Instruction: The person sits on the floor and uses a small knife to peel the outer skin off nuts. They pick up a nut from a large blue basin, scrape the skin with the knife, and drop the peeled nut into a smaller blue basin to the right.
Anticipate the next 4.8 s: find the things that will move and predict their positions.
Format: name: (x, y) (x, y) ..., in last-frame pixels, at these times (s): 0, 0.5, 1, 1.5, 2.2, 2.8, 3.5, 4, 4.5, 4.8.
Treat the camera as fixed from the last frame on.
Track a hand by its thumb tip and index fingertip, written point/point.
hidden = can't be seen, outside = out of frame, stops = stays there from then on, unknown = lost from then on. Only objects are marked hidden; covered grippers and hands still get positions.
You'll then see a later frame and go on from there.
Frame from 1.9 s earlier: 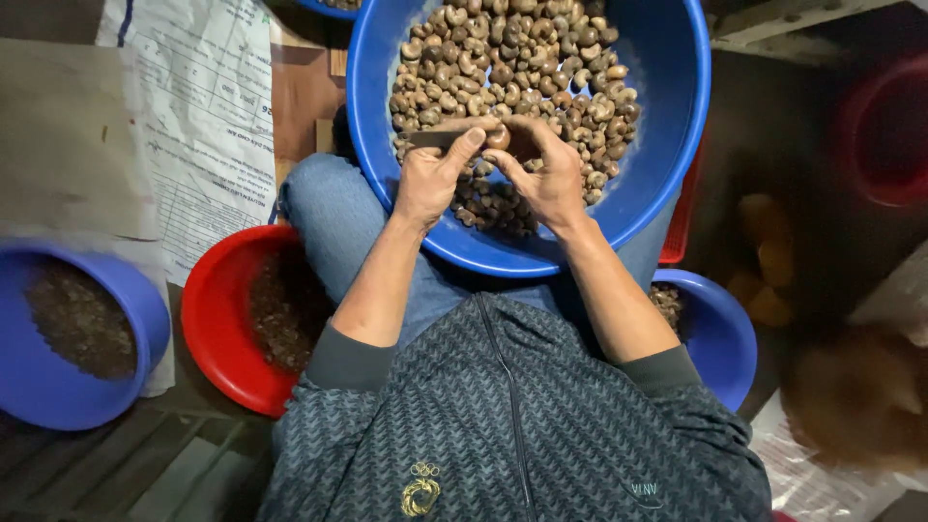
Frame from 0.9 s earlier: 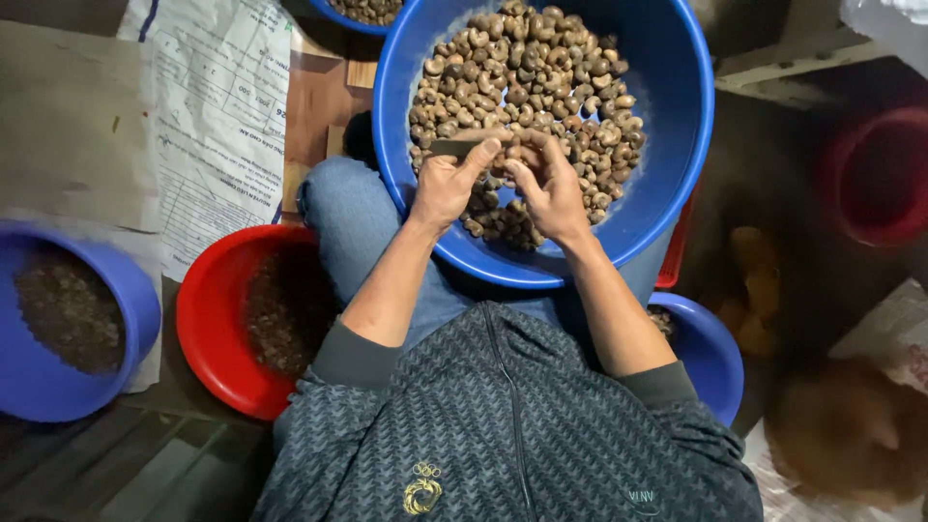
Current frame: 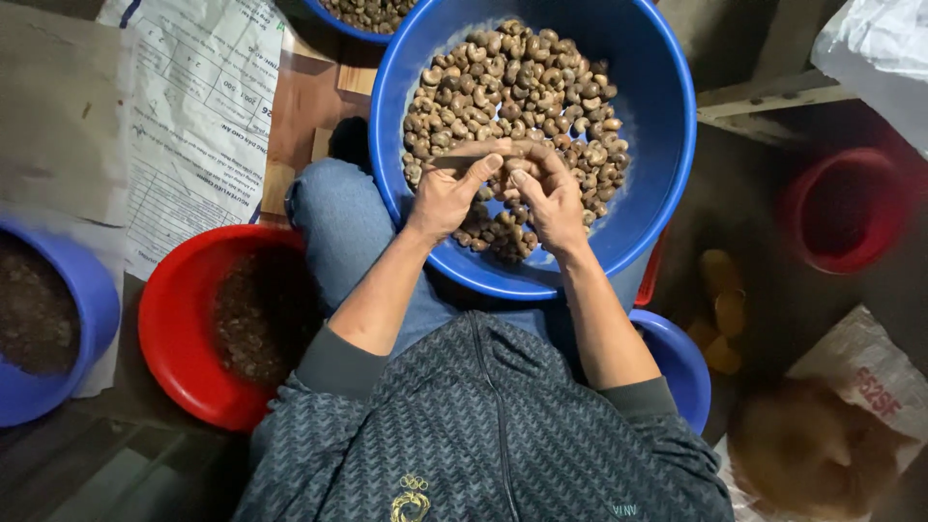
small dark knife: (461, 162) (460, 161) (461, 160) (457, 160) (455, 155) (455, 151) (450, 153) (443, 149) (425, 140) (416, 141)
handful of brown cashew nuts: (512, 175) (511, 175) (517, 166) (518, 162) (506, 162) (506, 162) (654, 193) (631, 338) hidden hidden
left hand: (505, 158)/(512, 152) (504, 159)/(509, 153) (507, 159)/(511, 151) (497, 153)/(506, 144) (495, 155)/(499, 147) (495, 153)/(499, 148) (485, 153)/(490, 144) (478, 149)/(480, 140) (453, 128)/(459, 115) (449, 132)/(454, 119)
right hand: (518, 170)/(518, 143) (517, 171)/(519, 143) (529, 166)/(528, 134) (530, 168)/(522, 133) (514, 170)/(512, 133) (502, 175)/(511, 141) (642, 203)/(669, 179) (634, 337)/(630, 335) (725, 284)/(750, 276) (524, 209)/(518, 182)

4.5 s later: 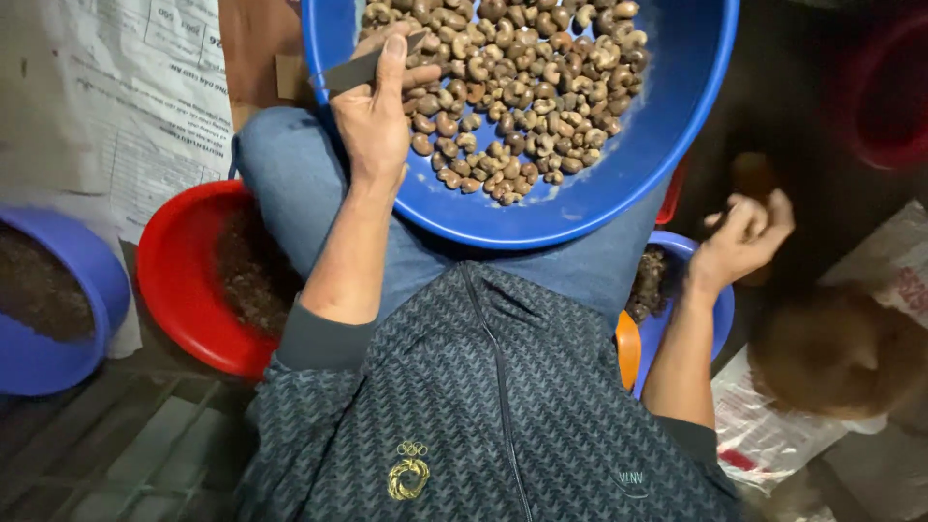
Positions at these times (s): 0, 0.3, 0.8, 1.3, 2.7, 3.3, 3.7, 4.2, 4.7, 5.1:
small dark knife: (365, 67) (357, 69) (381, 79) (405, 93) (395, 93) stops
handful of brown cashew nuts: hidden hidden hidden (469, 98) (461, 90) (468, 84) (468, 77) (470, 79) (466, 84) (466, 88)
left hand: (397, 47)/(405, 27) (395, 52)/(400, 33) (418, 57)/(436, 71) (450, 81)/(457, 75) (436, 80)/(445, 74) (446, 83)/(455, 68) (452, 88)/(458, 76) (459, 89)/(465, 74) (446, 83)/(456, 73) (450, 85)/(459, 73)
right hand: (747, 204)/(778, 193) (503, 141)/(491, 108) (460, 127)/(448, 119) (469, 104)/(474, 71) (461, 103)/(477, 44) (474, 93)/(484, 48) (466, 98)/(476, 55) (467, 95)/(477, 60) (458, 103)/(473, 63) (458, 103)/(473, 66)

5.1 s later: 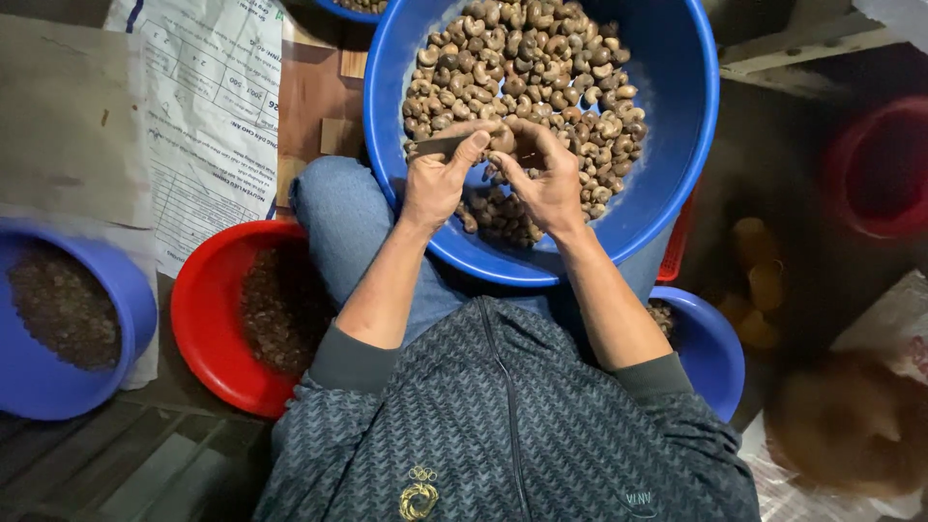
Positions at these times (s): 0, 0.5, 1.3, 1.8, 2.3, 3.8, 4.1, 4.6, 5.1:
right hand: (493, 153)/(509, 123) (489, 156)/(503, 130) (510, 149)/(504, 116) (517, 147)/(506, 117) (503, 150)/(497, 115) (513, 149)/(512, 111) (514, 148)/(511, 112) (510, 155)/(506, 114) (521, 149)/(510, 116)

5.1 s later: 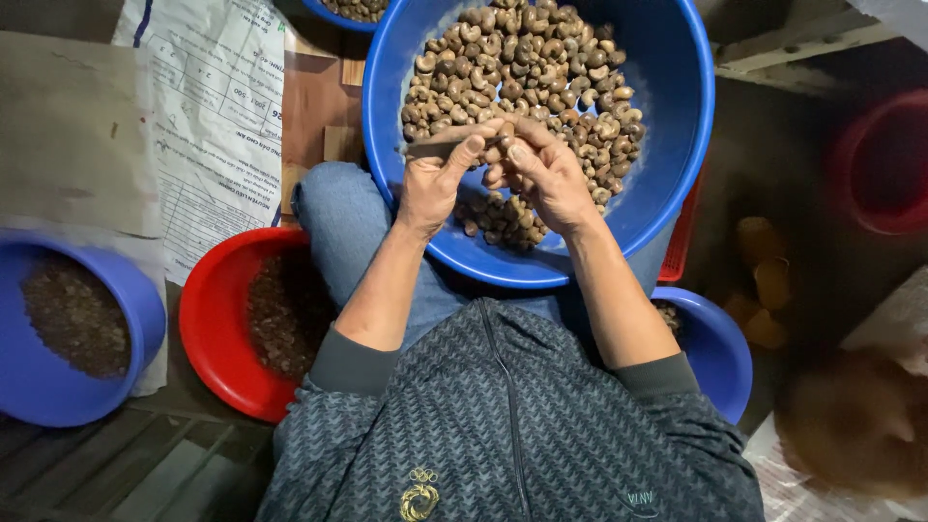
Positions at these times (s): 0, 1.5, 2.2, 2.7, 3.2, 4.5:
small dark knife: (441, 148) (439, 149) (445, 149) (438, 139) (431, 135) (411, 132)
handful of brown cashew nuts: (505, 136) (507, 136) (503, 145) (650, 169) (666, 326) hidden
left hand: (486, 139)/(496, 131) (475, 139)/(489, 134) (492, 143)/(498, 140) (471, 134)/(479, 122) (462, 130)/(469, 123) (445, 122)/(450, 109)
right hand: (517, 149)/(506, 116) (506, 148)/(512, 127) (497, 154)/(508, 123) (641, 165)/(659, 151) (684, 312)/(675, 311) (462, 201)/(463, 194)

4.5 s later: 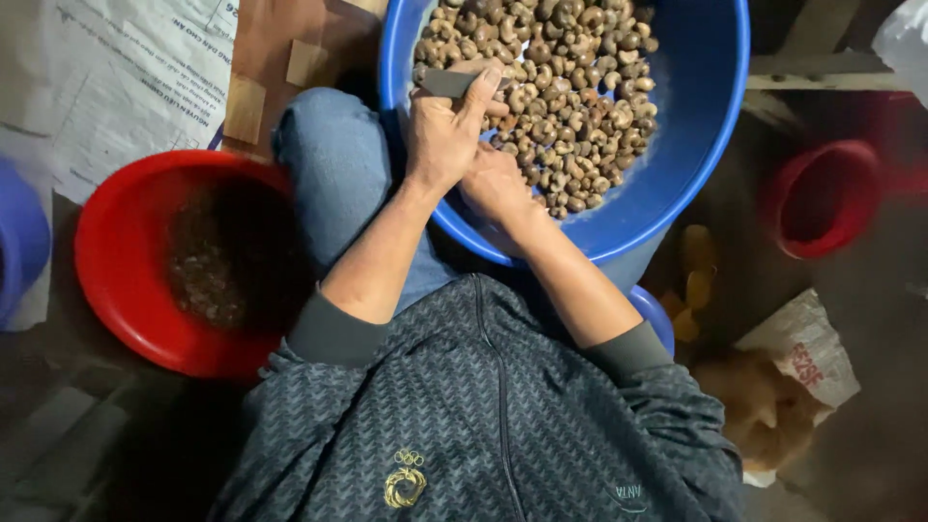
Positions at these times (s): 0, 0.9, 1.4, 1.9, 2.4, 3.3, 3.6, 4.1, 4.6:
small dark knife: (450, 84) (480, 104) (475, 104) (488, 108) (484, 112) (486, 112) (488, 112) (489, 113) (481, 107)
handful of brown cashew nuts: hidden (513, 117) (521, 119) (518, 119) (527, 123) (533, 114) stops
left hand: (493, 82)/(498, 69) (516, 98)/(525, 95) (513, 97)/(519, 94) (534, 106)/(540, 102) (535, 106)/(541, 98) (537, 114)/(543, 101) (534, 113)/(541, 107) (531, 110)/(541, 106) (524, 105)/(529, 92)
right hand: (461, 171)/(462, 163) (518, 117)/(526, 106) (530, 113)/(533, 101) (526, 120)/(526, 97) (537, 118)/(534, 83) (526, 122)/(540, 86) (517, 129)/(536, 91) (514, 129)/(534, 95) (527, 137)/(537, 99)

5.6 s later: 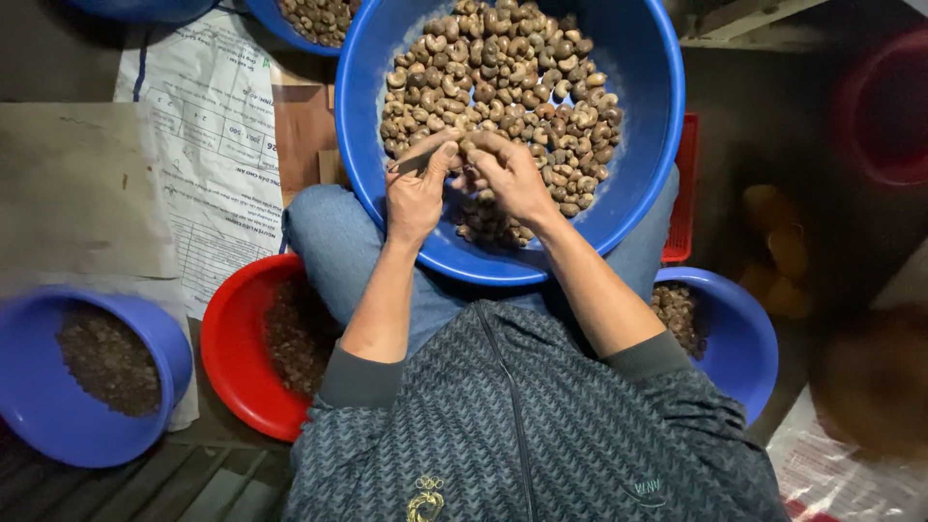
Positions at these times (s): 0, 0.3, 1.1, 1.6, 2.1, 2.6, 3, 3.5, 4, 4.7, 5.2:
small dark knife: (420, 161) (423, 164) (411, 162) (417, 156) (404, 163) (395, 162) (406, 163) (399, 154) (401, 154) (365, 144) (366, 152)
handful of brown cashew nuts: (467, 151) (472, 150) (468, 150) (471, 150) (470, 148) (469, 149) (468, 150) (596, 149) (667, 309) hidden hidden
left hand: (456, 152)/(460, 141) (461, 152)/(464, 139) (454, 145)/(458, 139) (454, 141)/(461, 150) (444, 142)/(452, 136) (437, 148)/(449, 135) (440, 146)/(447, 133) (420, 137)/(431, 135) (427, 140)/(437, 130) (387, 130)/(399, 113) (393, 136)/(398, 123)
right hand: (469, 149)/(458, 142) (478, 145)/(460, 134) (475, 153)/(462, 121) (482, 154)/(470, 123) (488, 146)/(469, 119) (485, 145)/(467, 120) (479, 149)/(462, 125) (611, 129)/(608, 115) (684, 293)/(674, 294) (732, 166)/(743, 134) (501, 176)/(477, 134)

